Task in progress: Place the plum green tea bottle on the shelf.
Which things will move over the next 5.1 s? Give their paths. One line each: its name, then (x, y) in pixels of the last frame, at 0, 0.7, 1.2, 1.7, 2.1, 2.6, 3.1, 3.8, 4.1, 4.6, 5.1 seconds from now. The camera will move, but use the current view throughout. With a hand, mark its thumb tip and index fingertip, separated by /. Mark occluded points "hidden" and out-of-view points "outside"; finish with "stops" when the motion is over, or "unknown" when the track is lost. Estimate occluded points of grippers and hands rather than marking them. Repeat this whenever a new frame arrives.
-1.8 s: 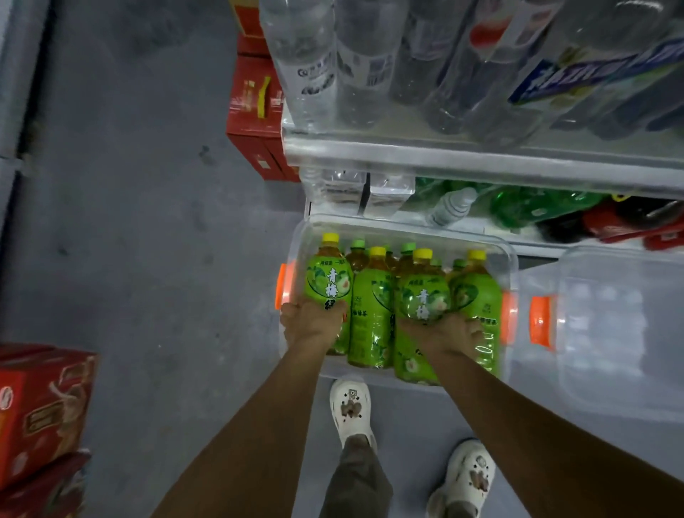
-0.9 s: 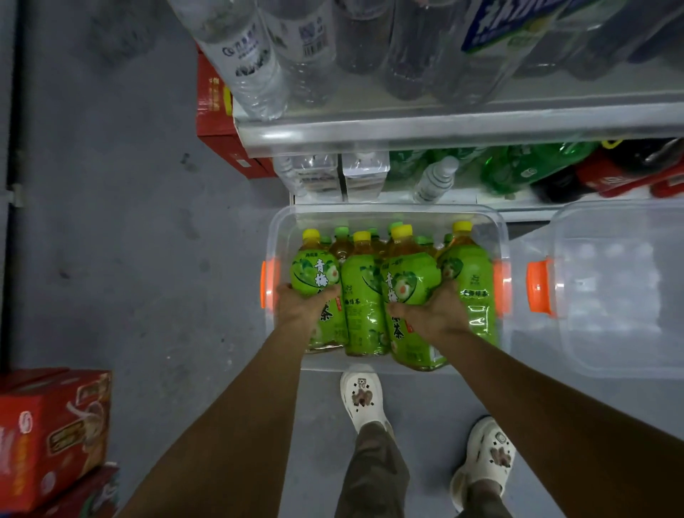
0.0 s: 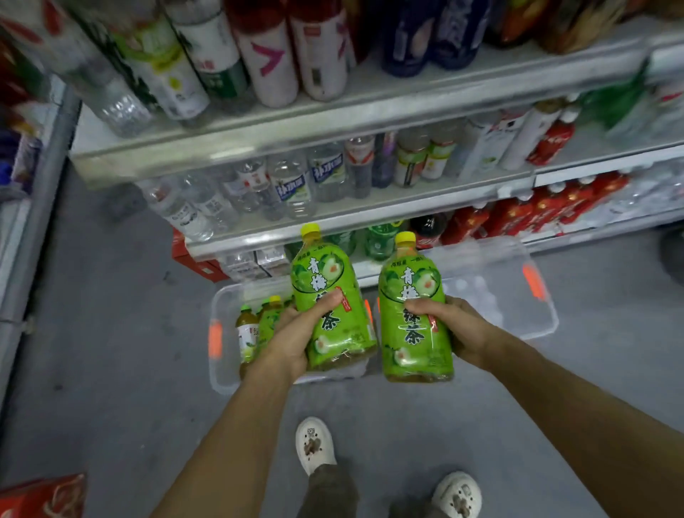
large plum green tea bottle with yellow cap: (329, 299) outside hidden hidden hidden hidden hidden hidden hidden hidden hidden
large plum green tea bottle with yellow cap: (414, 312) outside hidden hidden hidden hidden hidden hidden hidden hidden hidden

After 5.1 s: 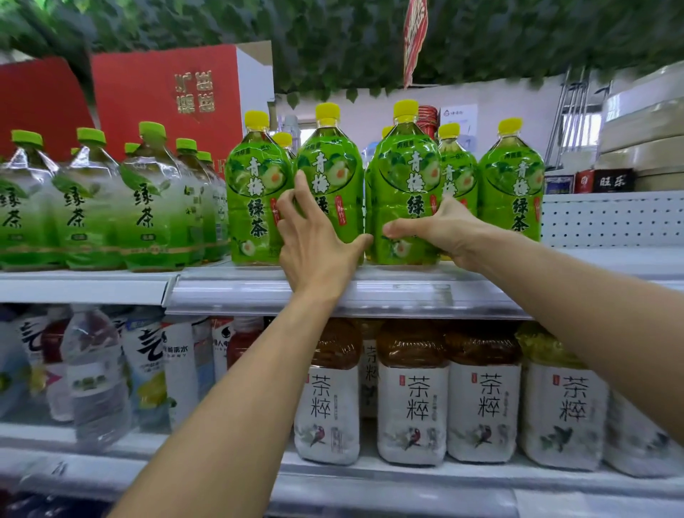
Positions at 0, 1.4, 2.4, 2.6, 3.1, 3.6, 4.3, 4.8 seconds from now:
left hand: (369, 234)/(298, 170) outside outside outside outside outside outside outside
right hand: (375, 226)/(428, 205) outside outside outside outside outside outside unknown

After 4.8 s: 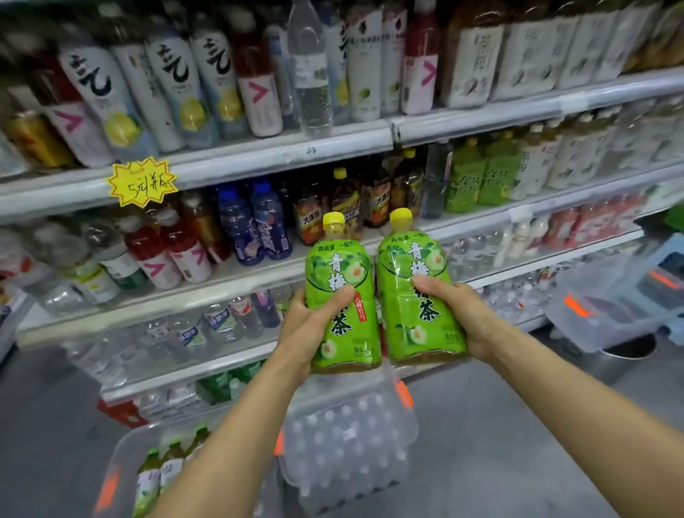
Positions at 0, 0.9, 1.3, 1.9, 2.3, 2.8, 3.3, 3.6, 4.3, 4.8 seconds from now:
large plum green tea bottle with yellow cap: (341, 297) (527, 56) outside outside outside outside outside outside outside outside
large plum green tea bottle with yellow cap: (418, 290) (630, 32) outside outside outside outside stops
left hand: (364, 287)/(339, 283) (564, 26)/(492, 55) outside outside outside outside outside outside outside (607, 1)/outside
right hand: (411, 288)/(402, 292) (643, 20)/(605, 35) outside outside outside outside outside outside outside outside

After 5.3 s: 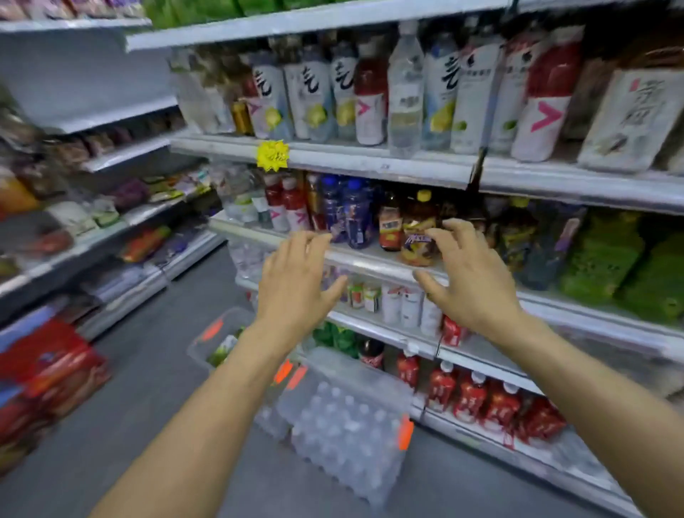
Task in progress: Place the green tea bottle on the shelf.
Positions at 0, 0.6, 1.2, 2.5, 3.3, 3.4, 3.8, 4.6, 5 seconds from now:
small green tea bottle with white label: hidden (271, 376) (271, 376) (250, 371) (301, 321) (315, 319) (385, 279) outside outside
small green tea bottle with white label: hidden hidden (249, 333) (258, 361) (310, 330) (327, 329) (420, 299) outside outside
left hand: (344, 273)/(325, 235) (218, 293)/(208, 280) (224, 336)/(222, 336) (243, 351)/(245, 348) (277, 310)/(280, 301) (285, 313)/(295, 300) (367, 285)/(363, 257) outside outside
right hand: (416, 269)/(429, 231) (283, 291)/(293, 278) (257, 339)/(265, 339) (246, 357)/(253, 361) (289, 332)/(318, 334) (304, 331)/(341, 333) (393, 299)/(448, 302) outside outside

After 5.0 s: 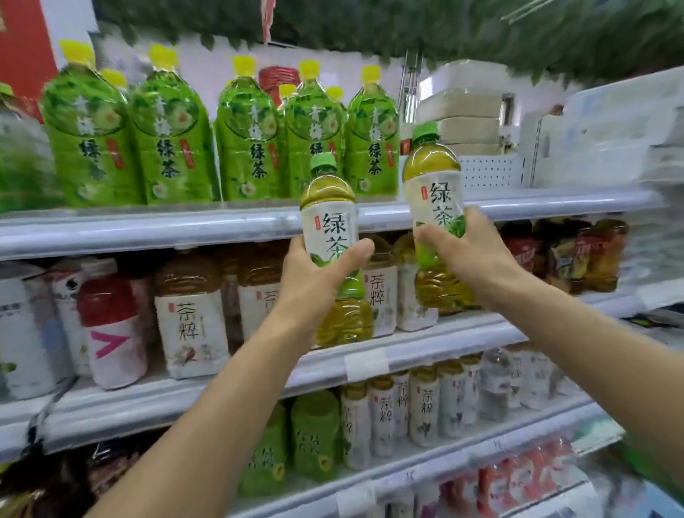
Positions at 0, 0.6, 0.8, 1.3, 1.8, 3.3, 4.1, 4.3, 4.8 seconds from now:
small green tea bottle with white label: (333, 249) (417, 159) (417, 158) (411, 162) (434, 153) (449, 149) (483, 143) (483, 143) hidden
small green tea bottle with white label: (437, 217) (490, 106) (469, 132) (439, 143) (467, 140) (418, 148) (454, 142) (454, 142) hidden
left hand: (371, 245)/(336, 235) (465, 144)/(413, 148) (464, 146)/(414, 148) (450, 151)/(409, 152) (473, 141)/(430, 140) (430, 181)/(396, 155) (459, 179)/(438, 147) (471, 221)/(445, 188) outside/(164, 457)
right hand: (418, 225)/(438, 216) (447, 126)/(462, 117) (432, 147)/(446, 136) (409, 162)/(419, 149) (447, 121)/(439, 128) (433, 178)/(433, 170) (472, 185)/(474, 162) (487, 221)/(491, 190) (305, 470)/(302, 393)

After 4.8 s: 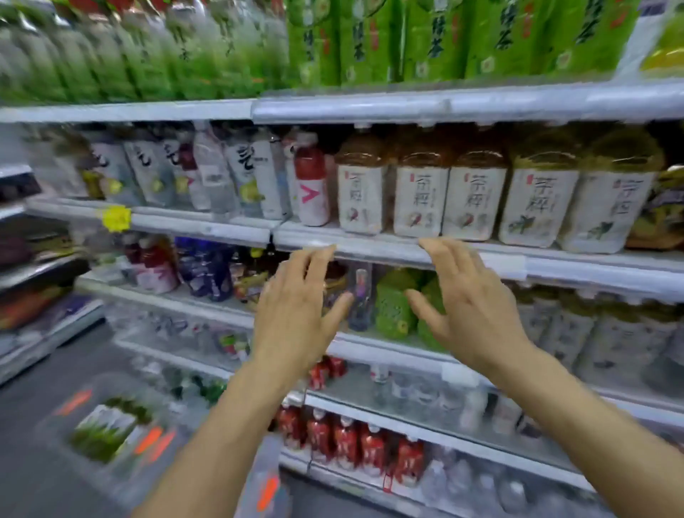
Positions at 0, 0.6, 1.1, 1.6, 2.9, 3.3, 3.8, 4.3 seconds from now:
small green tea bottle with white label: hidden hidden hidden (84, 392) (98, 417) (89, 370) (107, 329) (177, 306)
small green tea bottle with white label: hidden hidden hidden (93, 400) (124, 431) (98, 379) (92, 349) (147, 345)
left hand: (349, 293)/(329, 250) (42, 364)/(42, 329) (33, 368)/(36, 356) (57, 409)/(62, 407) (94, 429)/(90, 426) (76, 386)/(86, 375) (76, 344)/(104, 322) (142, 330)/(153, 292)
right hand: (410, 292)/(422, 245) (125, 357)/(146, 326) (98, 353)/(114, 338) (92, 413)/(112, 407) (110, 427)/(132, 435) (88, 378)/(99, 376) (84, 343)/(96, 349) (139, 349)/(173, 340)

